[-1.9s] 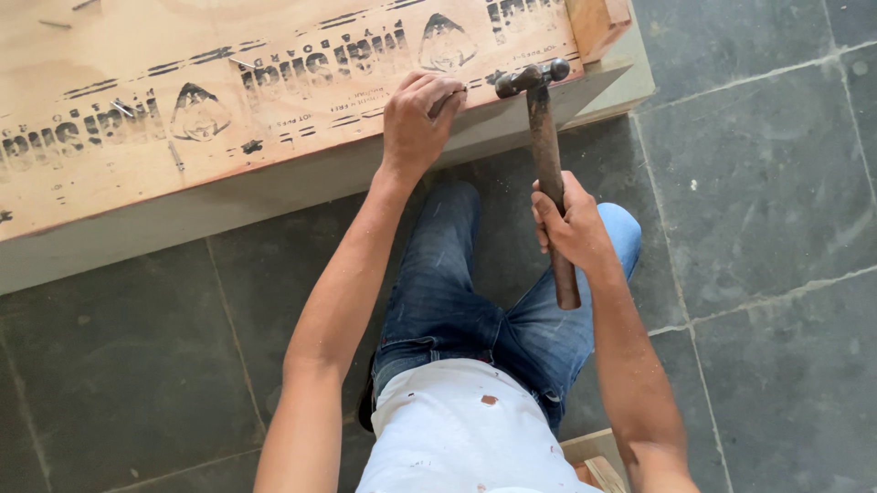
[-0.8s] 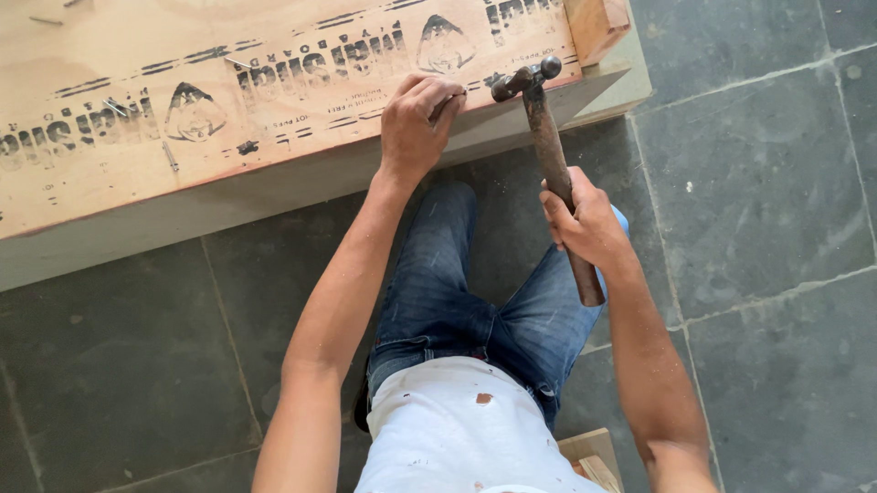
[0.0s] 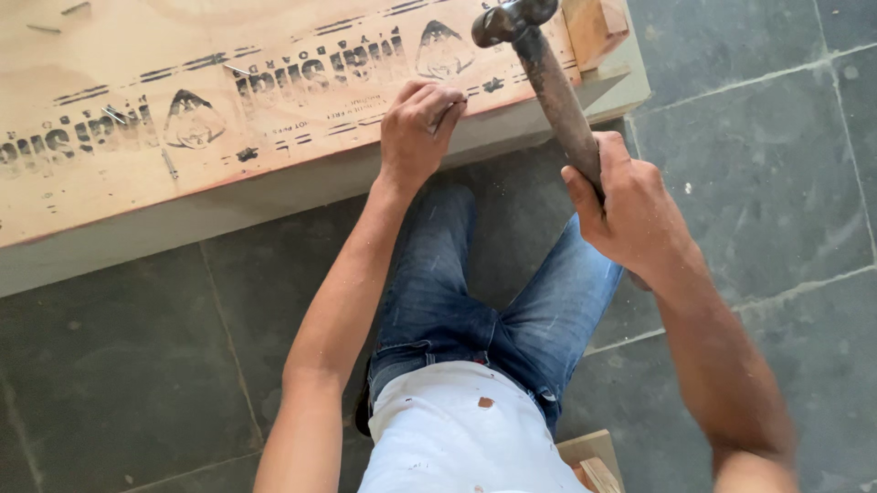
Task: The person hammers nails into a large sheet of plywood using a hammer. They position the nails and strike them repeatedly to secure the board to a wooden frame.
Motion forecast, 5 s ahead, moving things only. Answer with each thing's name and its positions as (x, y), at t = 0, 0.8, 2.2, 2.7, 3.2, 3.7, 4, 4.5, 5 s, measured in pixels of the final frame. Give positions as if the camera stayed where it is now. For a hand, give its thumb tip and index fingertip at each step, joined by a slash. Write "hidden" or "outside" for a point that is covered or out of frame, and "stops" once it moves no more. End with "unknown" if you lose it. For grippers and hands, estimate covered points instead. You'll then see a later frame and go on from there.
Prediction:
ball-peen hammer with wooden handle: (563, 110) (594, 100) (688, 146) (713, 226) (596, 180) (520, 139) (509, 153) (504, 156) (551, 179)
left hand: (461, 103)/(459, 95) (462, 105)/(461, 99) (454, 186)/(448, 191) (441, 181)/(433, 190) (457, 182)/(447, 190) (464, 182)/(445, 195) (468, 188)/(445, 203) (475, 192)/(461, 190) (348, 158)/(337, 100)
right hand: (569, 176)/(585, 154) (583, 182)/(599, 167) (594, 197)/(593, 199) (579, 212)/(569, 208) (536, 197)/(538, 198) (522, 189)/(538, 176) (514, 198)/(530, 185) (509, 199)/(525, 191) (539, 221)/(548, 220)

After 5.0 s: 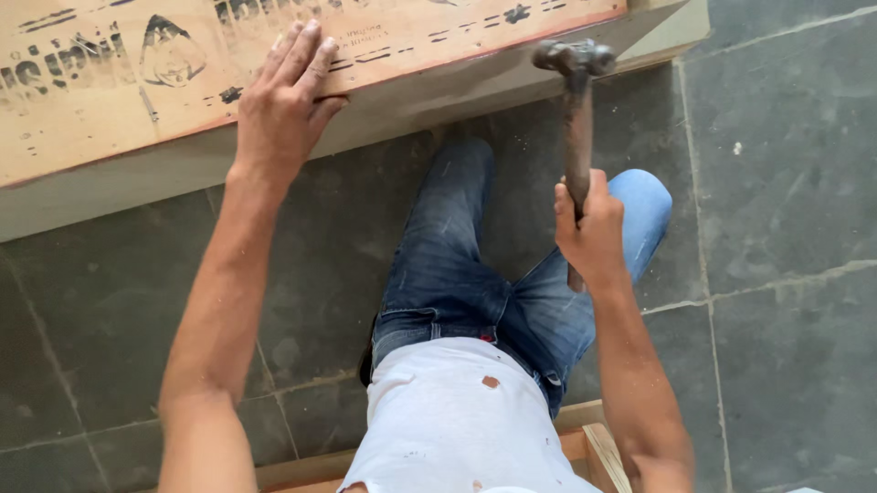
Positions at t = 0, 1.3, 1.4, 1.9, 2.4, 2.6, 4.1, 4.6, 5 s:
ball-peen hammer with wooden handle: (577, 134) (621, 139) (598, 124) (347, 50) outside outside outside outside (157, 2)
left hand: (346, 103)/(331, 31) (515, 34)/outside (422, 67)/(384, 5) (236, 126)/(172, 73) (84, 168)/outside (49, 159)/outside outside outside outside
right hand: (559, 183)/(569, 182) (585, 178)/(580, 182) (557, 172)/(555, 175) (355, 119)/(367, 128) (223, 10)/(248, 28) outside/(254, 14) (240, 2)/(258, 26) (240, 7)/(264, 35) (176, 85)/(200, 111)

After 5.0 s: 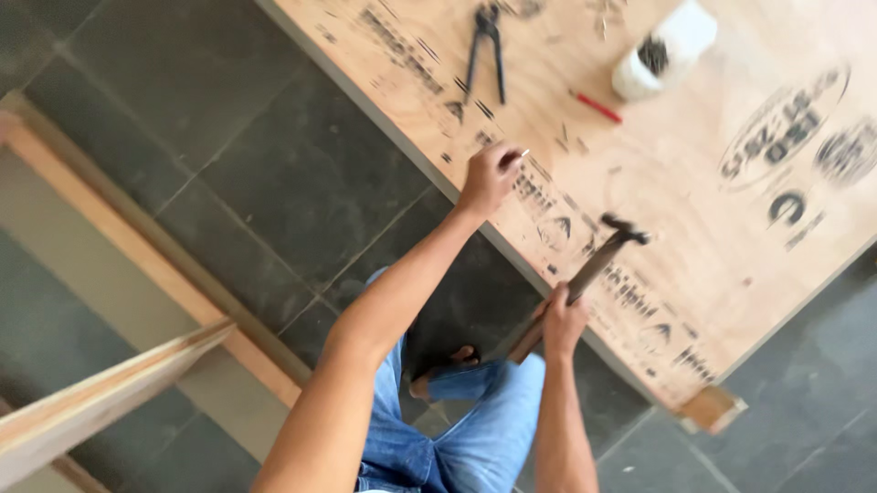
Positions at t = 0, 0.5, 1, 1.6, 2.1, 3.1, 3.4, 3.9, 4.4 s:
ball-peen hammer with wooden handle: (593, 268) (410, 166) outside outside outside outside outside outside outside
small steel nail: (522, 155) (228, 95) outside outside outside hidden hidden hidden outside
left hand: (520, 159)/(519, 155) (230, 94)/(238, 97) outside outside outside unknown
right hand: (563, 282)/(557, 292) (395, 184)/(405, 201) outside outside outside outside outside outside outside

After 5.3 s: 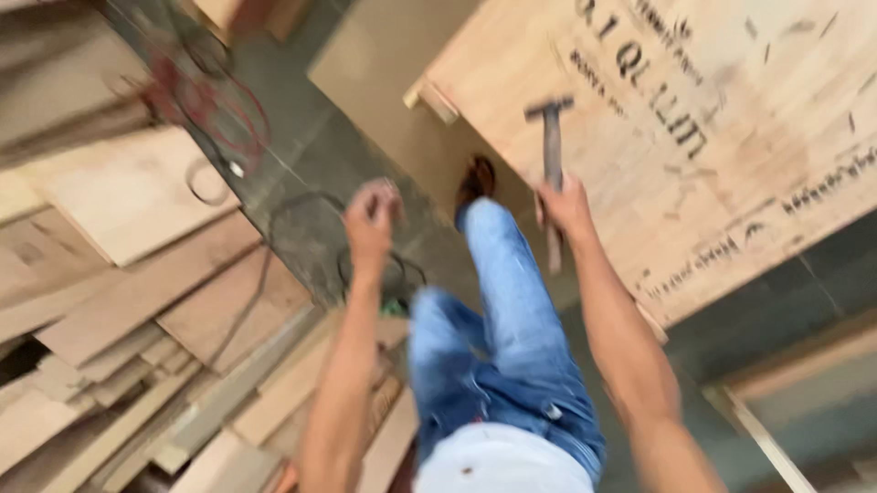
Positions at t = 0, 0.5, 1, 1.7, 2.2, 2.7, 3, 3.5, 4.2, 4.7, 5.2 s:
ball-peen hammer with wooden handle: (552, 162) (567, 137) (442, 175) (388, 7) (403, 3) outside outside (421, 15) (437, 10) (436, 8) outside
small steel nail: (386, 192) outside outside (639, 76) (445, 72) (434, 76) stops
left hand: (386, 190)/(390, 188) outside outside (645, 67)/(635, 77) (445, 70)/(442, 77) (433, 73)/(431, 78) (434, 72)/(432, 77) (435, 68)/(433, 73) (435, 69)/(432, 74) (439, 69)/(434, 74) (459, 76)/(455, 91)
right hand: (539, 183)/(543, 191) (540, 147)/(541, 152) (429, 156)/(411, 157) outside outside outside outside outside outside outside outside

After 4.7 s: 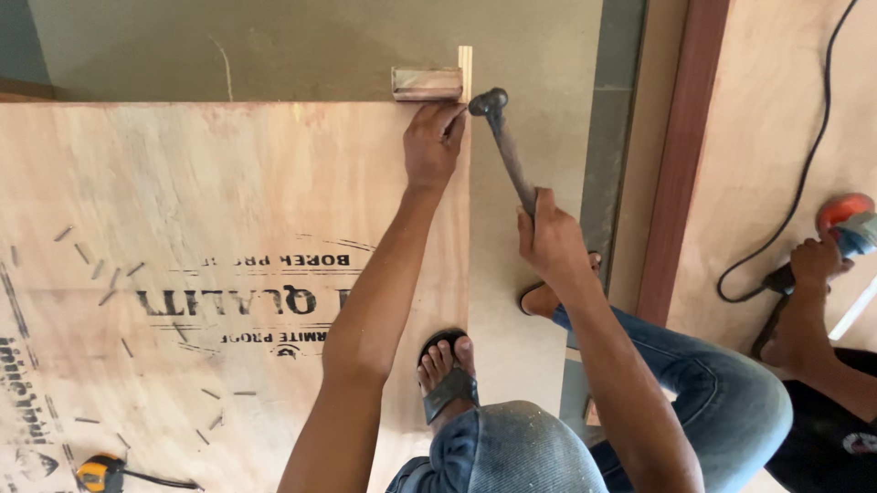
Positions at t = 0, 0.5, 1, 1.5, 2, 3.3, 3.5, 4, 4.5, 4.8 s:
ball-peen hammer with wooden handle: (514, 167) (544, 161) (526, 197) (561, 73) (530, 18) (525, 28) (534, 38) (553, 99) (567, 166) (562, 188)
left hand: (459, 116)/(459, 107) (431, 133)/(420, 114) (405, 125)/(382, 91) (475, 132)/(401, 130) (472, 142)/(407, 132) (471, 136)/(407, 136) (473, 140)/(409, 135) (474, 136)/(407, 126) stops
right hand: (516, 211)/(531, 196) (538, 193)/(550, 197) (524, 202)/(524, 211) (559, 85)/(549, 52) (545, 5)/outside (542, 41)/(512, 26) (541, 49)/(517, 20) (563, 134)/(569, 110) (566, 208)/(581, 199) (545, 205)/(556, 196)

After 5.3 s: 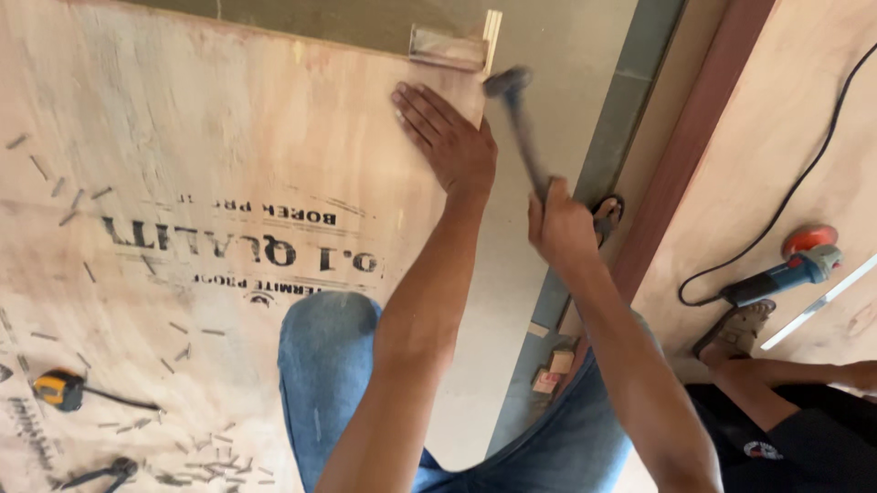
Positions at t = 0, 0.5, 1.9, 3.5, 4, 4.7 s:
ball-peen hammer with wooden handle: (530, 155) (541, 147) (546, 151) (580, 200) (571, 211) (498, 227)
left hand: (483, 115)/(415, 88) (480, 119)/(415, 92) (466, 195)/(460, 154) (475, 87)/(434, 73) unknown
right hand: (531, 194)/(551, 185) (536, 200)/(545, 194) (523, 211)/(543, 199) (562, 234)/(562, 235) (559, 217)/(560, 224) (478, 240)/(488, 242)

